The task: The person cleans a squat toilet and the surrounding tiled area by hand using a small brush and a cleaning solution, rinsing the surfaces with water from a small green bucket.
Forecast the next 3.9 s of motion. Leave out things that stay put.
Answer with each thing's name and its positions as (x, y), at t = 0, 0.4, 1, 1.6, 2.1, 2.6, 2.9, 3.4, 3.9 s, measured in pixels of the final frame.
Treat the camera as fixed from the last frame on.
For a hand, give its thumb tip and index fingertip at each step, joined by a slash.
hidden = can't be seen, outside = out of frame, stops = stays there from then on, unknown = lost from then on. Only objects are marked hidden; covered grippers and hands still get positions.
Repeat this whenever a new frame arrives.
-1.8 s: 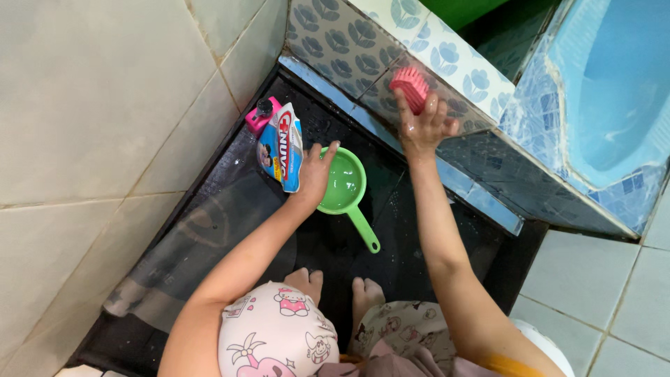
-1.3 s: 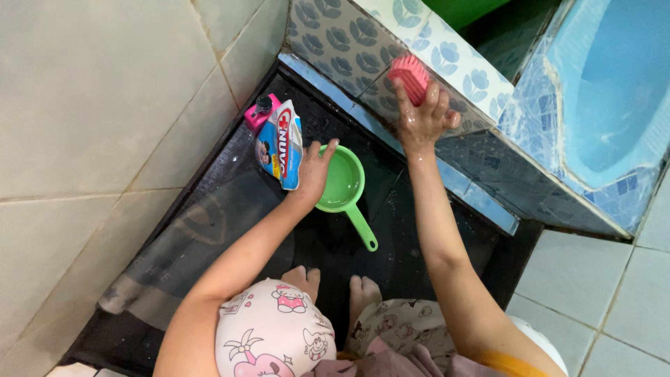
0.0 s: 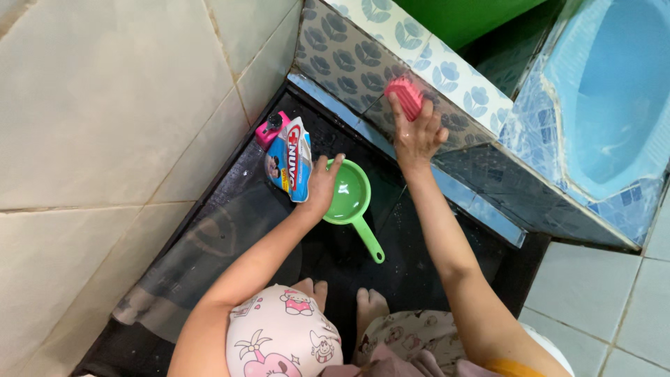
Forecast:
pink scrub brush: (405, 97) (371, 127) (366, 125) (401, 106) (380, 110) (405, 99) (378, 121) (364, 124) (369, 114)
right hand: (405, 113)/(393, 94) (379, 143)/(363, 124) (373, 141)/(358, 121) (387, 119)/(393, 101) (388, 128)/(374, 107) (406, 113)/(393, 91) (381, 132)/(367, 111) (371, 139)/(357, 119) (375, 131)/(361, 111)

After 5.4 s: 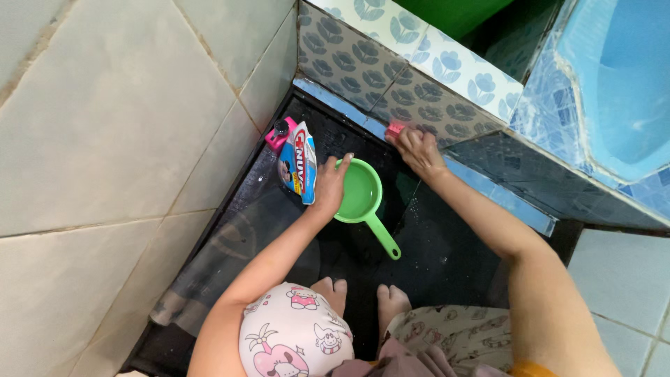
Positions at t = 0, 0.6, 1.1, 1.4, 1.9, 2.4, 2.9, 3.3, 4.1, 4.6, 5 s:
pink scrub brush: (396, 131) (367, 114) (355, 107) (395, 117) (399, 99) (368, 106) (340, 80) (382, 128) (370, 130) (443, 176) (464, 191)
green plastic water dipper: (356, 193) (355, 192) (357, 193) (358, 193) (355, 196) (352, 194) (353, 192) (353, 193) (353, 193) (355, 200) (388, 208)
left hand: (336, 176)/(350, 154) (335, 177)/(349, 152) (337, 180)/(351, 155) (338, 182)/(353, 155) (335, 181)/(350, 156) (334, 176)/(344, 154) (334, 178)/(342, 154) (331, 183)/(342, 155) (333, 180)/(344, 157) (338, 190)/(344, 165) (372, 198)/(381, 174)
right hand: (406, 146)/(385, 132) (378, 132)/(359, 115) (370, 125)/(347, 111) (403, 134)/(385, 116) (392, 109)/(390, 95) (382, 124)/(360, 107) (356, 100)/(332, 81) (389, 145)/(378, 124) (370, 149)/(365, 125) (437, 194)/(437, 169) (457, 205)/(466, 186)

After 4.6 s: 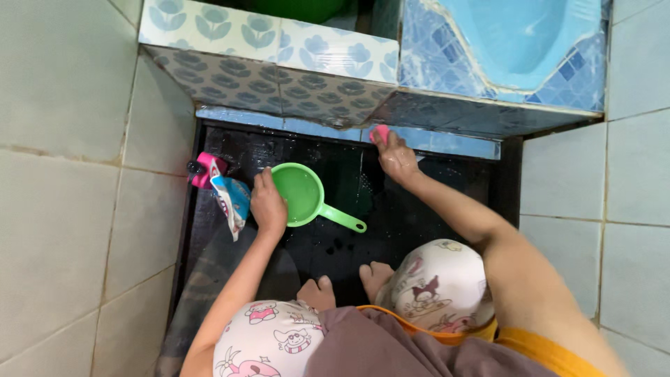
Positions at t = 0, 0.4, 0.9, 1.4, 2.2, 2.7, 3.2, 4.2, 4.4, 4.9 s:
pink scrub brush: (380, 134) (404, 139) (403, 145) (430, 145) (414, 156) (447, 207) stops
green plastic water dipper: (296, 196) (332, 192) (350, 185) (358, 179) (360, 177) (358, 182) (349, 182) (364, 181) (390, 193) (511, 188)
left hand: (275, 193)/(270, 166) (312, 187)/(309, 161) (331, 181)/(332, 152) (343, 161)/(350, 143) (352, 157)/(355, 146) (364, 170)/(368, 164) (343, 181)/(339, 184) (343, 177)/(344, 162) (376, 180)/(370, 171) (480, 154)/(475, 146)
right hand: (381, 154)/(372, 129) (407, 155)/(408, 134) (406, 162)/(412, 140) (431, 161)/(443, 139) (418, 174)/(426, 151) (429, 181)/(431, 176) (349, 172)/(349, 167) (385, 213)/(380, 221) (407, 230)/(404, 224) (530, 250)/(527, 245)

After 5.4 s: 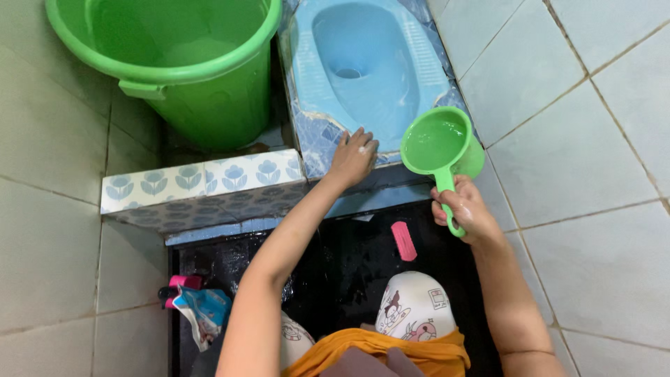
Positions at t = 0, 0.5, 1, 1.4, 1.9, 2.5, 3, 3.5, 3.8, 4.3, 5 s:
pink scrub brush: (403, 241) (403, 241) (403, 241) (403, 241) (403, 241) (403, 241) (387, 235) (355, 123) (282, 89) (322, 130) (286, 88)
green plastic water dipper: (441, 148) (436, 69) (399, 108) (373, 79) (259, 138) (234, 145) stops
left hand: (374, 156)/(375, 142) (354, 107)/(343, 99) (333, 118)/(320, 100) (321, 112)/(300, 94) (204, 129)/(233, 134) (211, 196)/(215, 193) (323, 210)/(328, 204) (324, 142)/(301, 129) (319, 141)/(298, 129) (302, 136)/(298, 130) (304, 142)/(292, 127)
right hand: (434, 194)/(438, 187) (441, 102)/(440, 104) (394, 151)/(404, 142) (371, 119)/(377, 120) (283, 185)/(287, 172) (322, 211)/(317, 206) (386, 250)/(389, 226) (357, 130)/(345, 107) (283, 97)/(268, 74) (317, 129)/(305, 110) (281, 89)/(267, 73)

